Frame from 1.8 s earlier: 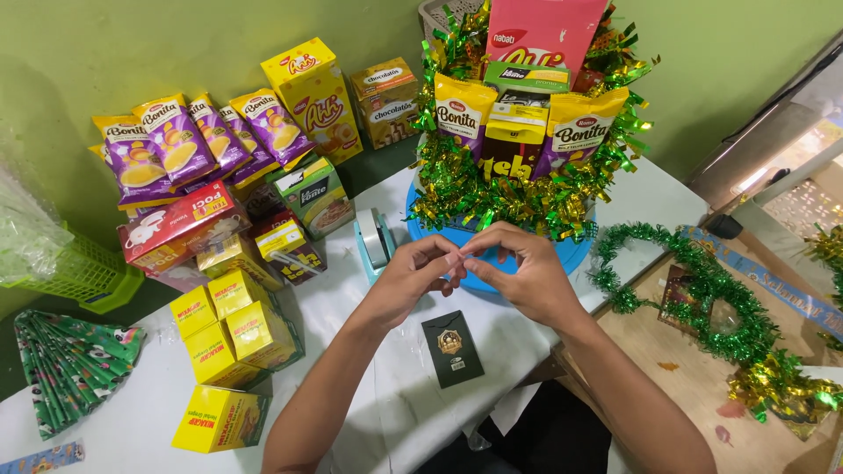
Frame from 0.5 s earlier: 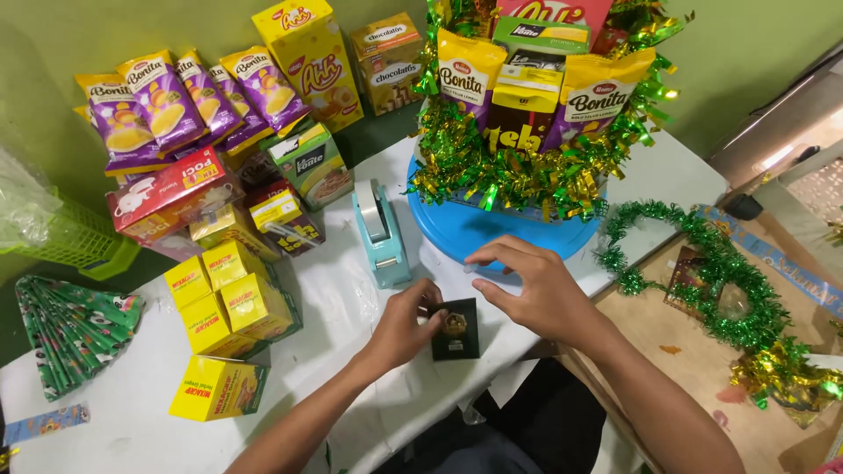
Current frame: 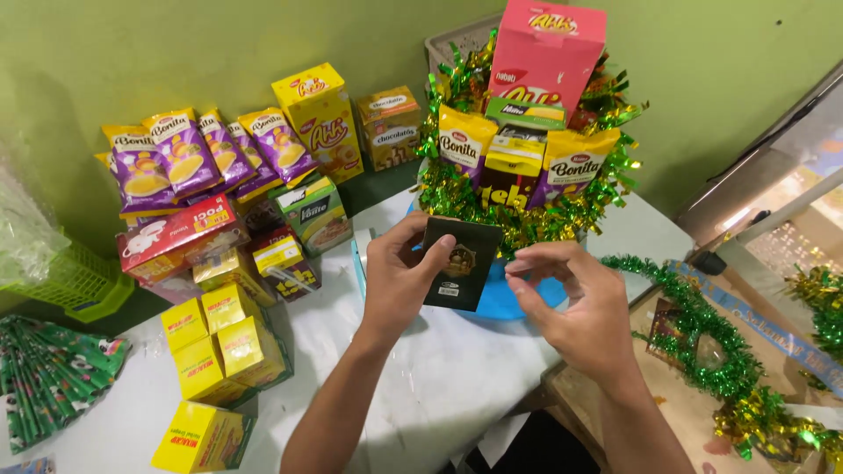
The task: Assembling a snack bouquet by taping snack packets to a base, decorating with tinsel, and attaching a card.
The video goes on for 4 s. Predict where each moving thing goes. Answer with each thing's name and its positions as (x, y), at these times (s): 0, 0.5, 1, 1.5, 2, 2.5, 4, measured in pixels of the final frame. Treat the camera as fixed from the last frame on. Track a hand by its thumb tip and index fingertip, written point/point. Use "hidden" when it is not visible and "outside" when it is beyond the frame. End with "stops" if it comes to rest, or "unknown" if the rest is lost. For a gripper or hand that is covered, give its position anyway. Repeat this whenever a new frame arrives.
dark green card with gold emblem: (460, 263) (448, 249) (452, 255) (449, 256) (470, 272) (471, 277) (485, 280)
piece of clear tape: (510, 270) (498, 262) (495, 261) (506, 270) (499, 269) hidden hidden
left hand: (450, 238)/(450, 230) (452, 233)/(458, 208) (432, 229)/(469, 206) (418, 221)/(471, 201) (454, 247)/(477, 212) (467, 247)/(485, 228) (482, 256)/(501, 234)
right hand: (507, 281)/(516, 254) (504, 267)/(503, 253) (498, 271)/(500, 258) (515, 282)/(515, 274) (503, 282)/(500, 276) (505, 288)/(494, 287) (500, 284)/(497, 303)

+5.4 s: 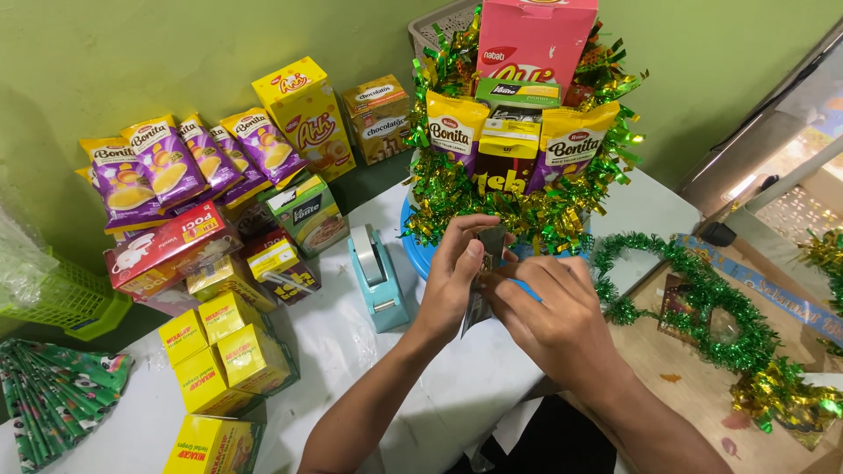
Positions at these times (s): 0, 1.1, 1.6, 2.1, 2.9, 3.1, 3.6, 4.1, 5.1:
left hand: (480, 243)/(496, 225) (428, 237)/(486, 212) (429, 238)/(488, 215) (449, 260)/(504, 226) (439, 247)/(500, 225) (450, 258)/(511, 234) (434, 238)/(498, 223) (428, 233)/(493, 219) (432, 235)/(491, 219)
right hand: (490, 287)/(497, 288) (471, 287)/(475, 302) (474, 292)/(469, 298) (482, 292)/(470, 286) (478, 302)/(468, 295) (480, 299)/(474, 297) (478, 288)/(468, 280) (485, 280)/(476, 293) (469, 322)/(470, 298)

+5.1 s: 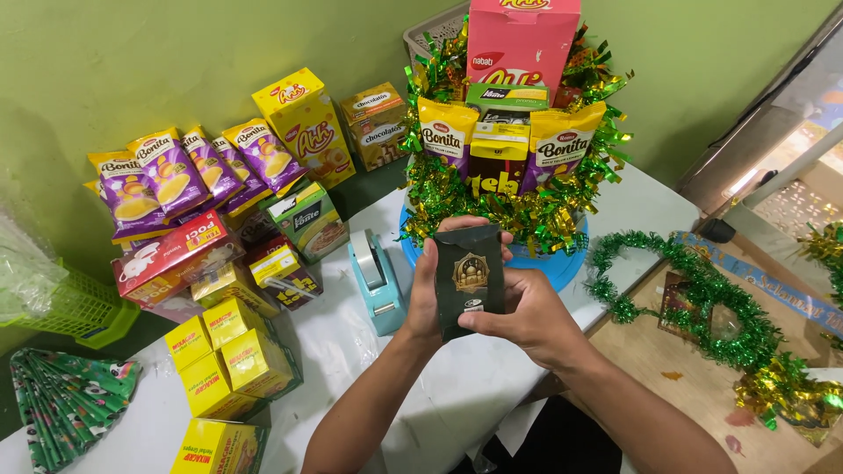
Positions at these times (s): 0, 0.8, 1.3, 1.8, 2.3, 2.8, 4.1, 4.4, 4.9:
dark green card with gold emblem: (470, 279) (520, 242) (516, 238) (516, 246) (526, 232) (530, 252) (511, 204) (475, 153) (475, 175)
left hand: (425, 239)/(483, 222) (505, 273)/(498, 264) (506, 267)/(497, 266) (496, 271)/(488, 271) (512, 267)/(490, 250) (495, 267)/(487, 273) (463, 236)/(465, 228) (443, 225)/(444, 222) (442, 221)/(446, 219)
right hand: (464, 324)/(466, 300) (523, 249)/(525, 269) (528, 251)/(547, 281) (551, 237)/(552, 244) (550, 242)/(567, 194) (561, 266)/(583, 221) (549, 191)/(544, 170) (495, 144)/(484, 131) (494, 160)/(479, 149)

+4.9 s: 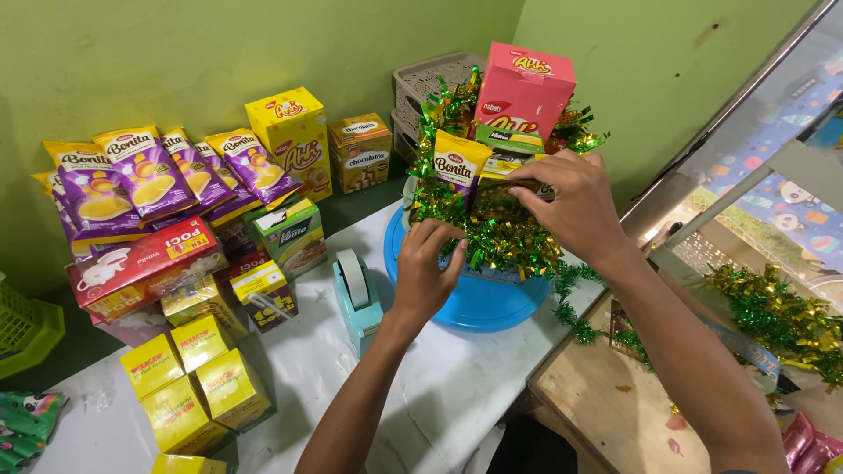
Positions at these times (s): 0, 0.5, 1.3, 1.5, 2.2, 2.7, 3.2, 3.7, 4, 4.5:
left hand: (462, 239)/(466, 238) (459, 225)/(461, 224) (494, 211)/(473, 213) (496, 212)/(474, 213) (494, 208)/(475, 209) (494, 207)/(479, 203) (478, 219)/(467, 203) (477, 212)/(469, 205) (467, 211)/(465, 214) (452, 237)/(451, 235)
right hand: (518, 189)/(508, 178) (518, 184)/(517, 171) (518, 185)/(517, 170) (516, 183)/(516, 167) (509, 195)/(511, 150) (509, 200)/(510, 151) (508, 200)/(515, 156) (503, 202)/(511, 143) (498, 206)/(504, 143) (499, 200)/(508, 133)

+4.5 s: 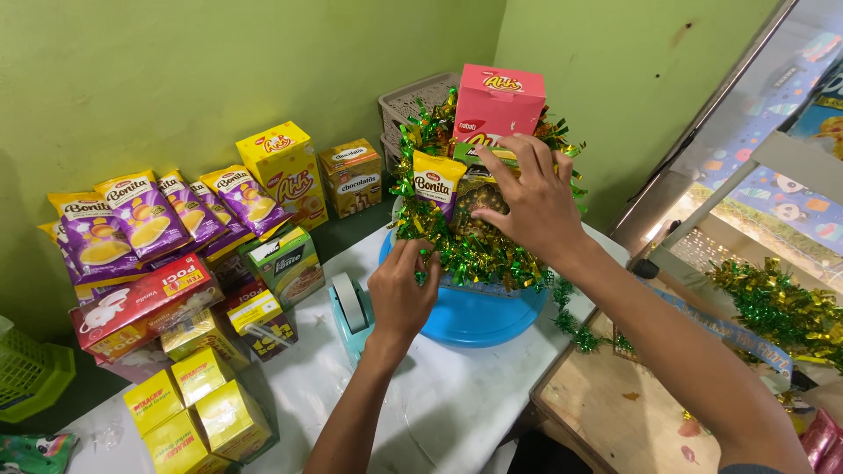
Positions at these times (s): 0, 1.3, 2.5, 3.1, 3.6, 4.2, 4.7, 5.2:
left hand: (434, 253)/(432, 251) (454, 303)/(458, 305) (453, 349)/(455, 326) (445, 348)/(456, 326) (377, 296)/(389, 305) (395, 221)/(395, 210) (392, 218)/(398, 204) (397, 213)/(403, 201)
right hand: (478, 214)/(478, 148) (520, 276)/(520, 267) (488, 337)/(493, 311) (489, 335)/(490, 311) (562, 292)/(561, 294) (565, 221)/(558, 222) (564, 234)/(558, 228) (564, 234)/(563, 225)

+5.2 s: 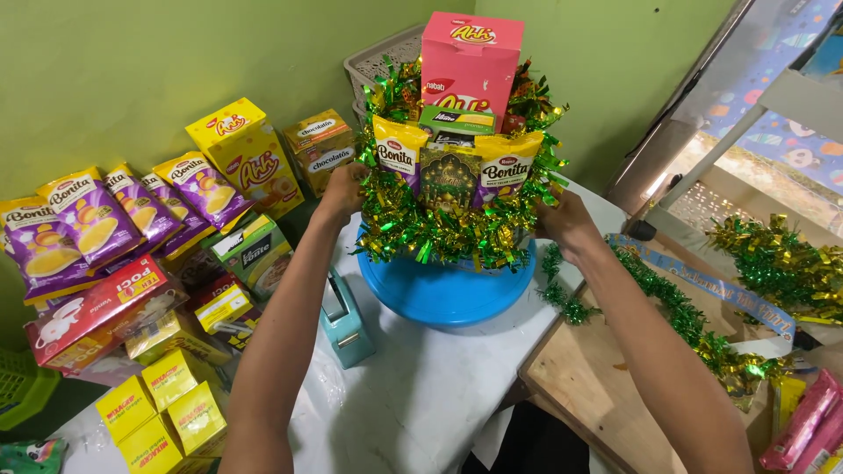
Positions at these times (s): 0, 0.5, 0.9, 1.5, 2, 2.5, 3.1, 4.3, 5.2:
dark green card with gold emblem: (449, 179) (491, 171) (534, 160) (548, 107) (539, 128) (526, 141) (528, 133) hidden hidden
snack bouquet basket with tinsel: (457, 150) (499, 146) (546, 133) (564, 89) (555, 108) (544, 119) (545, 107) stops
beige lace-pattern lidded basket: (383, 67) (383, 67) (383, 67) (383, 67) (383, 67) (383, 67) (383, 67) (386, 56) (386, 31)
left hand: (367, 192)/(373, 177) (412, 179)/(414, 163) (456, 160)/(459, 149) (468, 115)/(475, 103) (488, 112)/(479, 117) (469, 136)/(474, 126) (462, 131)/(466, 131) (376, 88)/(348, 83) (365, 69)/(343, 69)
right hand: (541, 205)/(542, 194) (575, 202)/(577, 194) (610, 197)/(619, 187) (628, 142)/(628, 139) (608, 156)/(613, 157) (593, 174)/(598, 175) (601, 176)/(599, 178) (454, 37)/(462, 27) (459, 31)/(470, 24)

